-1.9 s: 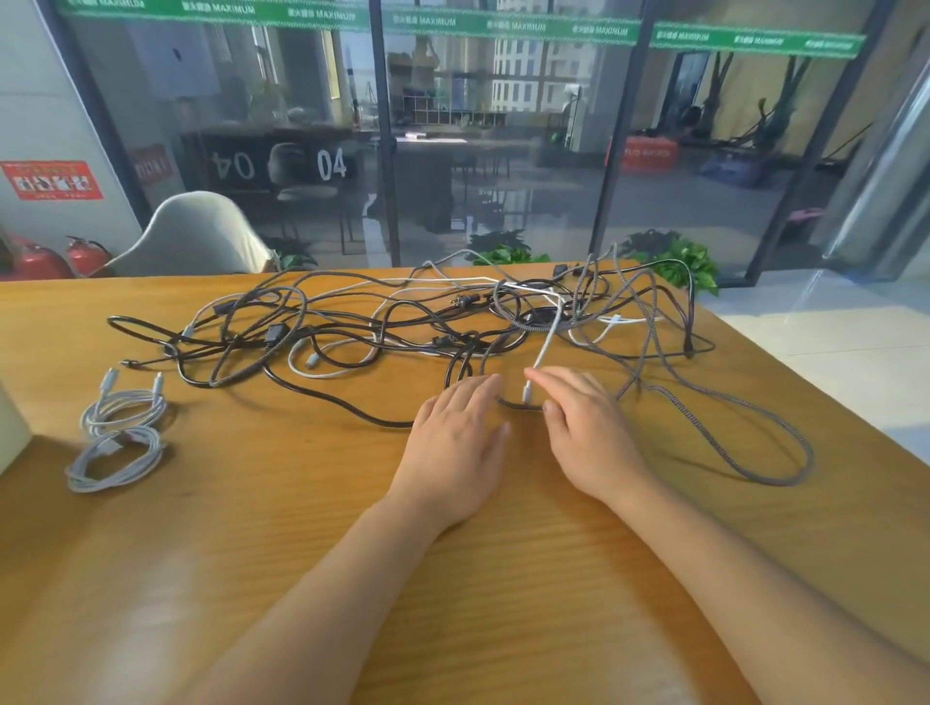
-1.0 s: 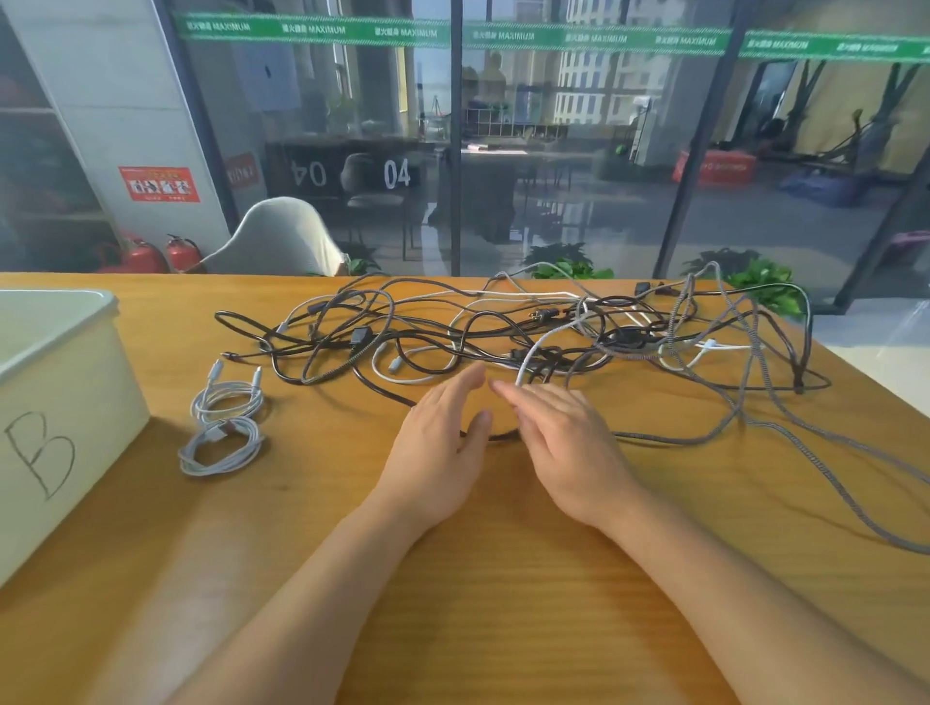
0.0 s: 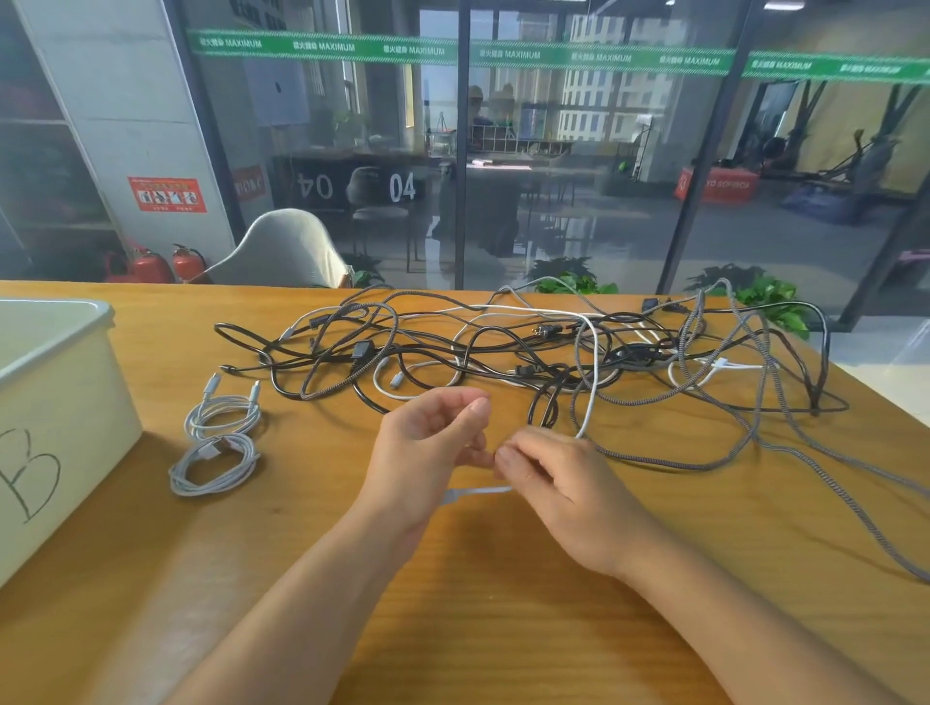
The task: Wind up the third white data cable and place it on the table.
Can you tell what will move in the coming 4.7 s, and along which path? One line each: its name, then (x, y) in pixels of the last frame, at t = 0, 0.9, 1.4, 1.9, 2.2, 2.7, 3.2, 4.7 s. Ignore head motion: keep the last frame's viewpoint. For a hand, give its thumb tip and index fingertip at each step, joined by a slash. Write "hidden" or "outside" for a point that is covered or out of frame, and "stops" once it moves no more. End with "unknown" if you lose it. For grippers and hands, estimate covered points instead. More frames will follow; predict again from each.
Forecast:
white data cable: (593, 400) (573, 417) (563, 426) (595, 404) (568, 407) (527, 446) (473, 483) (453, 476)
left hand: (484, 408)/(489, 402) (439, 379)/(498, 408) (458, 378)/(526, 424) (460, 370)/(522, 418) (507, 405)/(563, 469) (491, 403)/(547, 428) (460, 381)/(526, 405) (456, 381)/(514, 392)
right hand: (500, 451)/(506, 485) (486, 469)/(484, 507) (474, 493)/(472, 530) (546, 455)/(557, 480) (552, 410)/(583, 434) (517, 443)/(496, 460) (481, 501)/(478, 544) (467, 515)/(463, 552)

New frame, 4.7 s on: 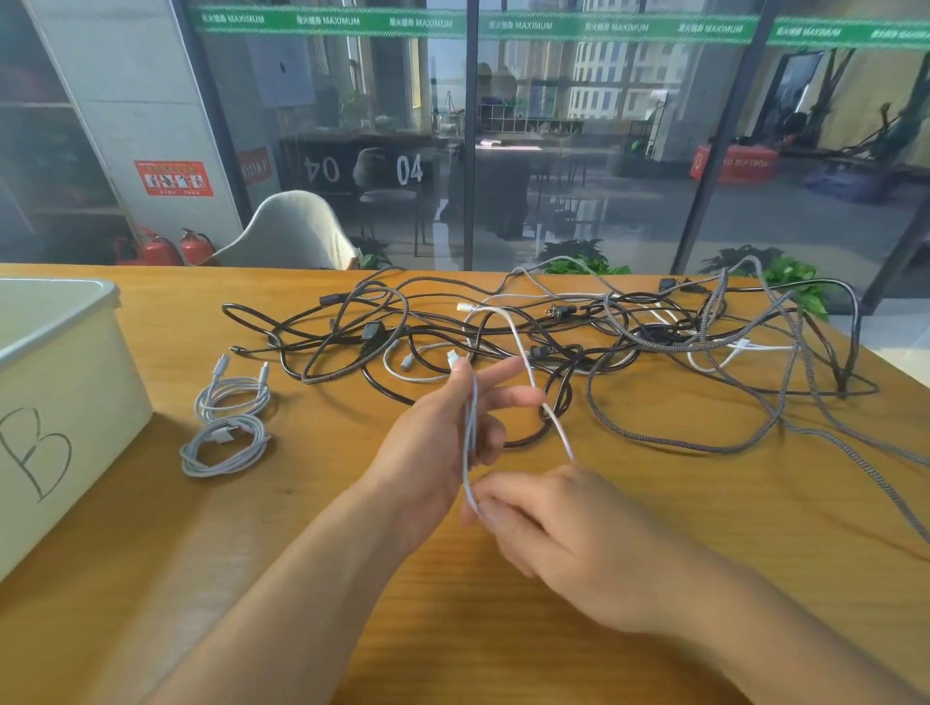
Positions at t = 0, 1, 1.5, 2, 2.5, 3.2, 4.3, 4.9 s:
white data cable: (468, 458) (557, 455) (512, 424) (493, 428) (515, 444) (530, 446) (561, 466) (550, 470)
left hand: (470, 360)/(530, 372) (573, 448)/(612, 494) (507, 382)/(564, 419) (497, 359)/(563, 372) (531, 403)/(588, 468) (542, 423)/(570, 501) (580, 408)/(550, 490) (551, 392)/(549, 430)
right hand: (482, 498)/(478, 535) (581, 411)/(632, 424) (545, 422)/(527, 461) (486, 495)/(484, 559) (569, 432)/(586, 462) (631, 353)/(597, 333) (587, 367)/(558, 405) (576, 367)/(553, 390)

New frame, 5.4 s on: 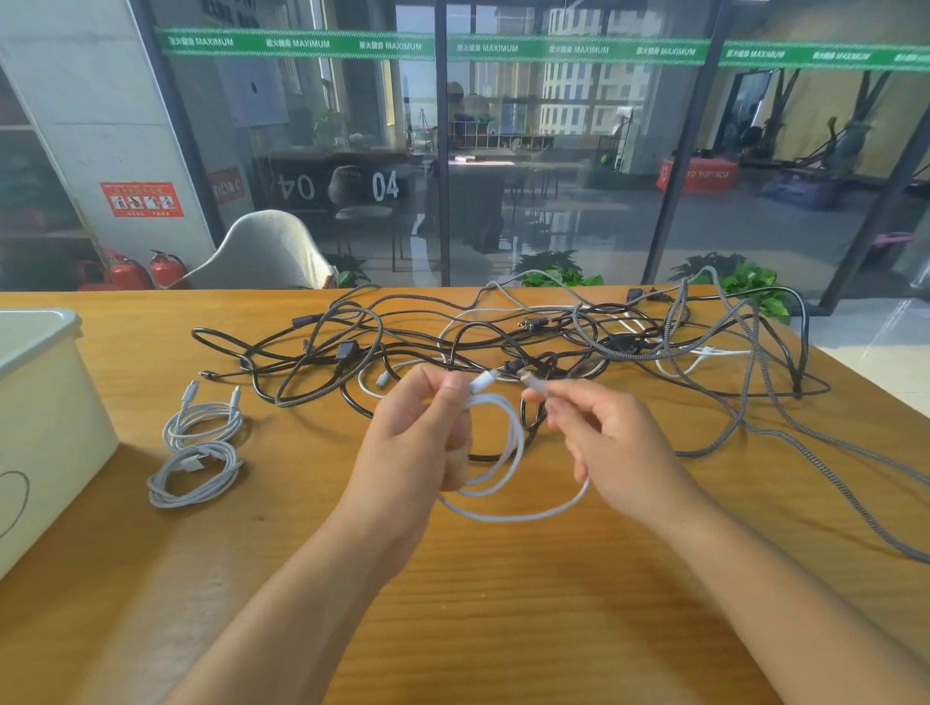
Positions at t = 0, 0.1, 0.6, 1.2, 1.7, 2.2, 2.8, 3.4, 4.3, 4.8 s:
white data cable: (494, 454) (494, 455) (484, 456) (486, 455) (492, 448) (477, 446) (489, 461) (492, 442) (504, 473) (499, 470)
left hand: (461, 380)/(461, 406) (458, 380)/(461, 404) (454, 379)/(453, 410) (457, 381)/(462, 412) (459, 386)/(455, 411) (448, 378)/(449, 396) (465, 392)/(466, 407) (459, 384)/(462, 407) (490, 412)/(488, 434) (476, 404)/(476, 426)
right hand: (552, 397)/(524, 391) (526, 423)/(502, 417) (500, 458)/(485, 449) (520, 404)/(497, 387) (614, 339)/(573, 369) (523, 426)/(513, 443) (526, 447)/(496, 458) (530, 397)/(513, 389) (532, 420)/(511, 408) (541, 468)/(495, 434)

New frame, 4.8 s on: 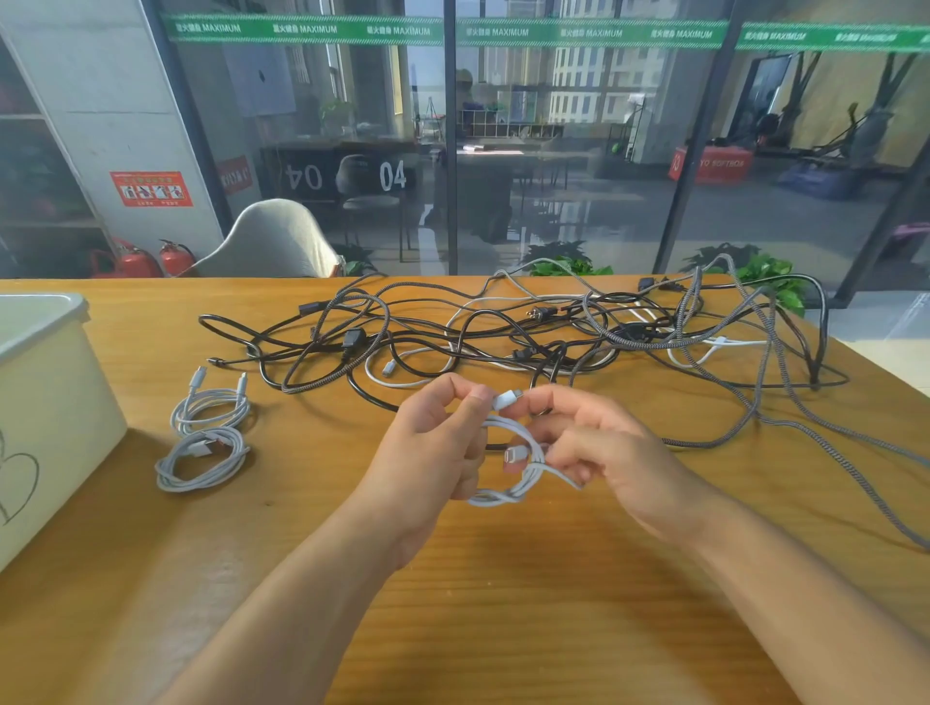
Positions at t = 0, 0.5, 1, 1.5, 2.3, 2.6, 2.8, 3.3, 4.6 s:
white data cable: (507, 458) (496, 441) (503, 448) (499, 447) (500, 448) (509, 460) (511, 460) (506, 437) (528, 441)
left hand: (484, 391)/(484, 413) (471, 380)/(474, 402) (473, 391)/(476, 416) (471, 385)/(476, 409) (478, 385)/(483, 416) (483, 395)/(487, 426) (483, 398)/(493, 425) (484, 385)/(498, 407) (507, 395)/(531, 410)
right hand: (550, 456)/(503, 421) (514, 416)/(522, 407) (604, 342)/(598, 349) (533, 410)/(505, 394) (486, 457)/(504, 390) (493, 452)/(493, 423) (501, 448)/(493, 420) (530, 393)/(522, 390) (551, 383)/(553, 382)

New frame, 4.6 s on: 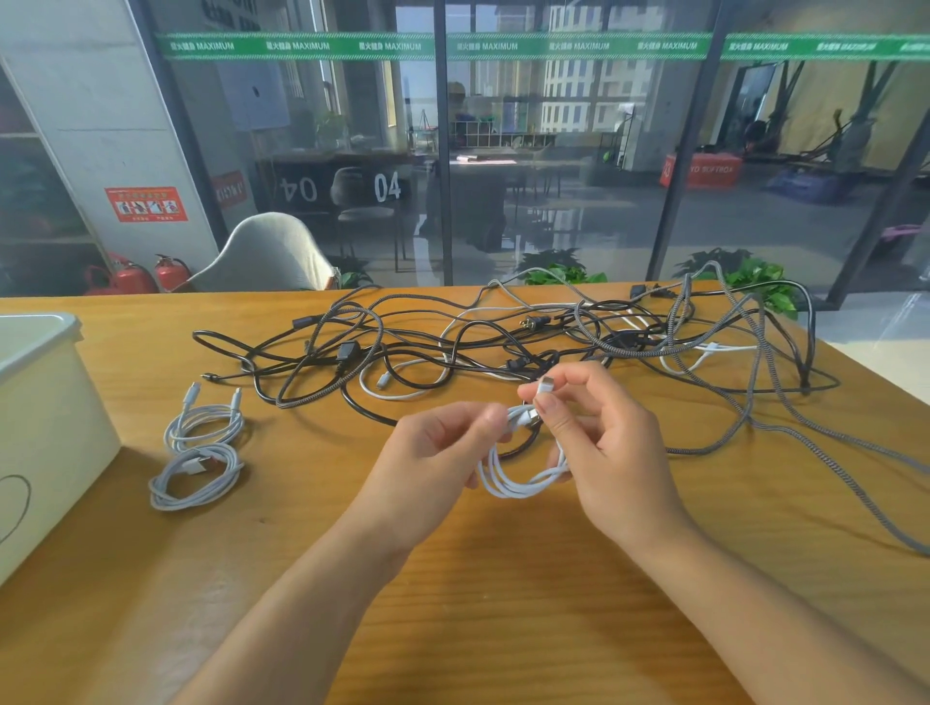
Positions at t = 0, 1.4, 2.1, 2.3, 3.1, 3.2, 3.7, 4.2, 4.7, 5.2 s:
white data cable: (520, 452) (475, 438) (483, 423) (483, 429) (497, 456) (496, 462) (499, 469) (498, 468) (501, 457) (481, 455)
left hand: (499, 407)/(523, 421) (470, 410)/(470, 407) (477, 419)/(462, 387) (470, 428)/(467, 407) (480, 448)/(495, 424) (488, 450)/(498, 434) (490, 435)/(501, 446) (493, 445)/(502, 446) (493, 438)/(500, 435) (485, 431)/(486, 426)
right hand: (542, 394)/(544, 393) (510, 426)/(499, 393) (515, 431)/(513, 390) (511, 437)/(511, 390) (523, 417)/(514, 406) (522, 414)/(513, 414) (510, 425)/(497, 432) (513, 421)/(508, 429) (539, 399)/(536, 404) (528, 409)/(520, 412)

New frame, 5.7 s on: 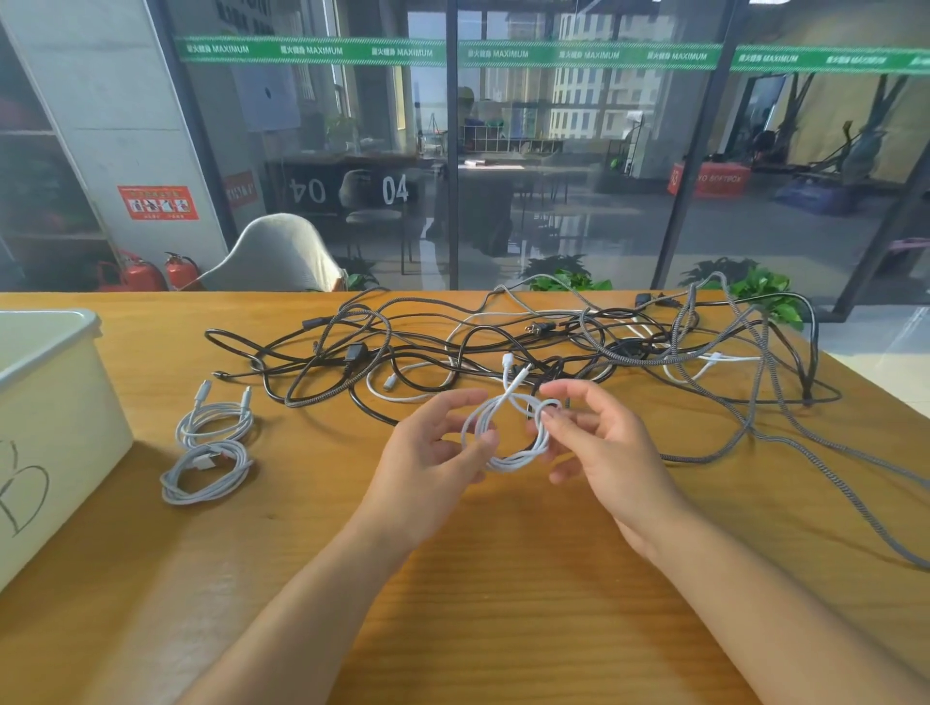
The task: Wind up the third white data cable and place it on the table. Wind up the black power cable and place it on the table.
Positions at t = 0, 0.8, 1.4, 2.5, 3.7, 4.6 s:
white data cable: (507, 429) (387, 480) (178, 571) (159, 530) stops
black power cable: (539, 379) (539, 379) (539, 379) (539, 379) (535, 417) (528, 436)
left hand: (495, 434)/(491, 397) (387, 506)/(377, 445) (185, 580)/(177, 513) (172, 565)/(145, 481) (452, 449)/(435, 400) (449, 472)/(439, 427)
right hand: (545, 413)/(539, 393) (409, 516)/(417, 432) (207, 587)/(225, 500) (195, 547)/(205, 462) (502, 475)/(485, 474) (537, 434)/(530, 379)

